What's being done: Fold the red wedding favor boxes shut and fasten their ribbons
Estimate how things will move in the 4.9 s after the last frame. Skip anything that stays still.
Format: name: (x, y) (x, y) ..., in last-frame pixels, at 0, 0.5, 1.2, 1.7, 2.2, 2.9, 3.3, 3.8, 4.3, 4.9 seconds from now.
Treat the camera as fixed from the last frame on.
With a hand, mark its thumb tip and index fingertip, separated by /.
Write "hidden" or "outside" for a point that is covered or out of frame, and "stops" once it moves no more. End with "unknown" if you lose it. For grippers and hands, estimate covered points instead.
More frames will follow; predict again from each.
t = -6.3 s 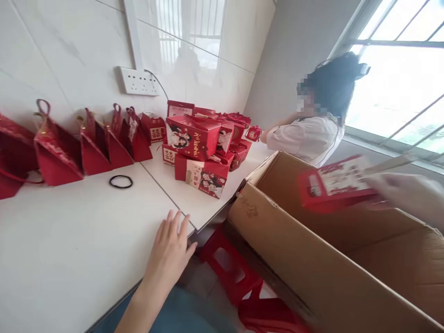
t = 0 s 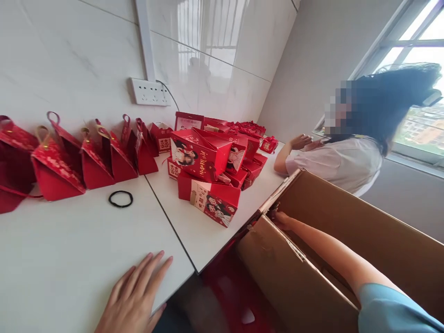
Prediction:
left hand: (153, 292)/(174, 259) (183, 323)/(178, 264) unknown

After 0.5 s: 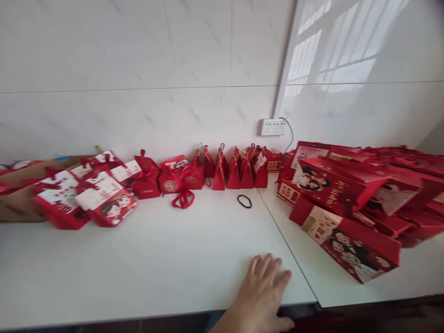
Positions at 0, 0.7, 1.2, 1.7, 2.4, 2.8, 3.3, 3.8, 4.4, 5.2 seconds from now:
red favor box with cartoon couple and strap handle: (108, 202) (94, 206) (104, 204) (183, 212) (201, 219) (148, 218) (139, 191) (173, 190) (190, 173) (194, 174)
left hand: (298, 330)/(293, 272) (112, 227)/(108, 208) (99, 208)/(93, 198) (179, 194)/(181, 193) (221, 187)/(236, 181) (197, 186)/(208, 175) (186, 177)/(195, 163) (192, 170)/(198, 155) (199, 171)/(209, 159) (204, 178)/(212, 159)

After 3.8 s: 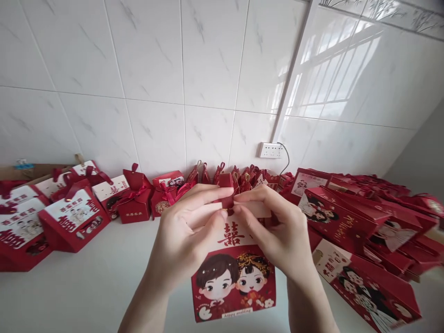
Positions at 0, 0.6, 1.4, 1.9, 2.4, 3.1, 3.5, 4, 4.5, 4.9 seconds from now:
red favor box with cartoon couple and strap handle: (233, 264) (248, 233) (257, 236) (250, 238) (250, 235) (248, 235) (247, 235) (255, 237) (243, 254) (249, 252)
left hand: (221, 209)/(233, 193) (227, 209)/(241, 197) (234, 219)/(247, 198) (232, 215)/(245, 194) (231, 214)/(244, 194) (232, 215)/(243, 192) (231, 213)/(243, 193) (231, 209)/(232, 184) (231, 201)/(232, 204) (229, 199)/(229, 195)
right hand: (237, 207)/(234, 206) (242, 213)/(244, 213) (246, 215)/(246, 221) (242, 216)/(245, 225) (242, 216)/(245, 223) (239, 217)/(243, 222) (239, 220)/(244, 225) (243, 226)/(251, 233) (238, 234)/(242, 240) (238, 229)/(242, 234)

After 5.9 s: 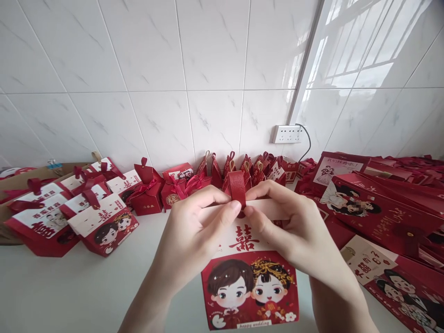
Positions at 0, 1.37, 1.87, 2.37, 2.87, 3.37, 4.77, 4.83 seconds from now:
red favor box with cartoon couple and strap handle: (248, 262) hidden hidden (233, 256) (242, 260) (246, 258) (246, 252) (245, 252)
left hand: (236, 202)/(232, 220) (242, 204)/(246, 214) unknown

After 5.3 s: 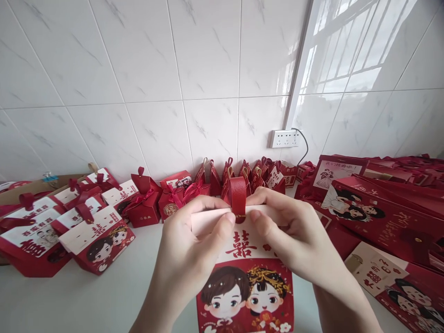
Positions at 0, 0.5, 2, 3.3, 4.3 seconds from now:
red favor box with cartoon couple and strap handle: (244, 271) (251, 235) (222, 180) (281, 200) (201, 194)
left hand: (236, 209)/(228, 215) (227, 198)/(217, 182) (201, 194)/(161, 165) (241, 218)/(212, 169) (228, 210)/(165, 171)
right hand: (242, 214)/(246, 225) (272, 180)/(268, 189) (262, 170)/(252, 168) (282, 168)/(260, 165) (228, 184)/(217, 195)

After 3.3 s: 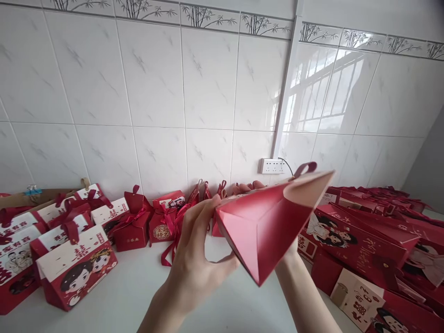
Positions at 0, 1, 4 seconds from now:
red favor box with cartoon couple and strap handle: (267, 222) (201, 215) (240, 207)
left hand: (234, 237)/(215, 194) (225, 229)/(174, 193) (187, 250)/(175, 194)
right hand: (268, 195)/(251, 191) (224, 206)/(214, 216) (270, 192)/(257, 203)

